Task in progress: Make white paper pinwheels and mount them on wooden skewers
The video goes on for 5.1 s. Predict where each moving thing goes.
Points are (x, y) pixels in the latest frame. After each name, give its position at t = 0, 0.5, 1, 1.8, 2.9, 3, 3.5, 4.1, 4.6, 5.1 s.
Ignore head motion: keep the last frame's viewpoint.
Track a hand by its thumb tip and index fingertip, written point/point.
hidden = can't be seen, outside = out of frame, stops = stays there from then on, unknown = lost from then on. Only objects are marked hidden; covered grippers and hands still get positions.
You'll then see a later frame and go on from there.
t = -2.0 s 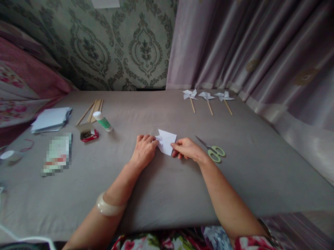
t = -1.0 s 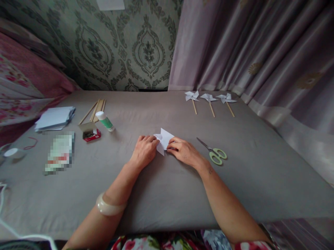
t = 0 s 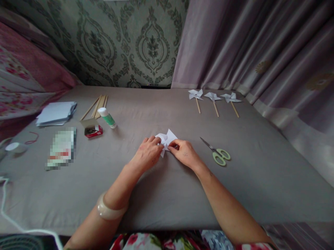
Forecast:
left hand: (160, 151)/(163, 151) (160, 151)/(163, 150) (160, 151)/(164, 150) (161, 151)/(166, 149) (160, 150)/(166, 149) (160, 150)/(166, 149) (161, 150)/(165, 149) (161, 150)/(165, 150) (161, 150)/(161, 152) (159, 146)/(155, 147)
right hand: (169, 148)/(167, 148) (169, 146)/(168, 145) (168, 145)/(168, 144) (168, 145)/(167, 144) (168, 145)/(164, 144) (168, 145)/(164, 144) (170, 145)/(165, 144) (169, 145)/(165, 143) (168, 144)/(165, 147) (182, 136)/(178, 134)

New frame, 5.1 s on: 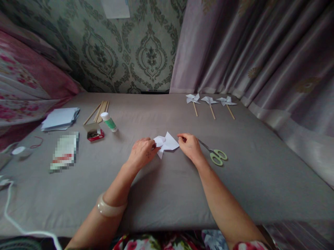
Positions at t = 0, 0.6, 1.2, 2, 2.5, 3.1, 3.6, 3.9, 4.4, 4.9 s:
white paper pinwheel: (165, 144) (166, 144) (160, 138) (161, 140) (165, 141) stops
left hand: (159, 148)/(154, 149) (157, 147)/(156, 149) (150, 137)/(150, 136) (152, 138)/(154, 134) (163, 148)/(163, 151) (159, 151)/(161, 154) (163, 149)/(162, 154) (162, 150)/(162, 153) (162, 152)/(165, 151) (162, 152)/(165, 150)
right hand: (181, 138)/(176, 136) (182, 139)/(179, 137) (176, 142)/(169, 135) (169, 149)/(166, 150) (169, 152)/(167, 153) (168, 151)/(167, 154) (169, 148)/(167, 150) stops

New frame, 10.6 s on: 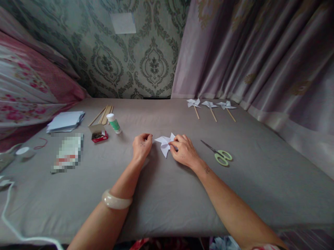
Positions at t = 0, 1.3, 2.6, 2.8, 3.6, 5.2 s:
left hand: (151, 135)/(152, 137) (149, 135)/(152, 136) (136, 139)/(140, 138) (119, 134)/(122, 135) (94, 136)/(96, 135) (103, 136)/(104, 135)
right hand: (171, 146)/(168, 146) (176, 139)/(173, 138) (169, 152)/(172, 150) (161, 154)/(166, 156) (153, 160)/(161, 166) (154, 160)/(162, 166)

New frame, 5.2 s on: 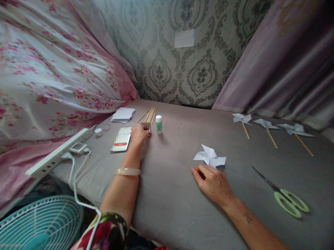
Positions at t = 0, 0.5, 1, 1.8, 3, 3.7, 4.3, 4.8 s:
small metal pin: hidden hidden hidden hidden (163, 125) (216, 148) (232, 149) (230, 150)
right hand: (194, 168)/(200, 179) (193, 169)/(200, 179) (194, 169)/(200, 179) (193, 169)/(200, 178) (195, 168)/(199, 176) (218, 153)/(216, 150) (233, 147)/(231, 148) (232, 148)/(232, 149)

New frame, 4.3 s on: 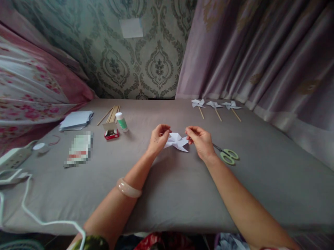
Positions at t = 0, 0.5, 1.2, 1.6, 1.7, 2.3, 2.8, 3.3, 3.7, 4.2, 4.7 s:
white paper pinwheel: (176, 142) (179, 142) (179, 142) (178, 139) stops
small metal pin: (186, 131) (186, 132) (192, 139) (189, 138) (188, 138) (182, 135) (181, 135) (182, 135) (182, 135) hidden hidden
left hand: (169, 132)/(171, 129) (173, 139)/(170, 140) (173, 141)/(171, 140) (175, 137)/(172, 137) (175, 135)/(171, 135) (178, 134)/(177, 135) (179, 135)/(178, 136) (180, 136)/(179, 137) stops
right hand: (186, 129)/(187, 130) (187, 130)/(188, 131) (195, 146)/(191, 143) (187, 142)/(184, 143) (186, 140)/(184, 141) (185, 137)/(182, 138) (185, 137)/(182, 138) (185, 136)/(184, 138) (186, 136)/(184, 138) (186, 137)/(184, 139) (183, 136)/(182, 137)

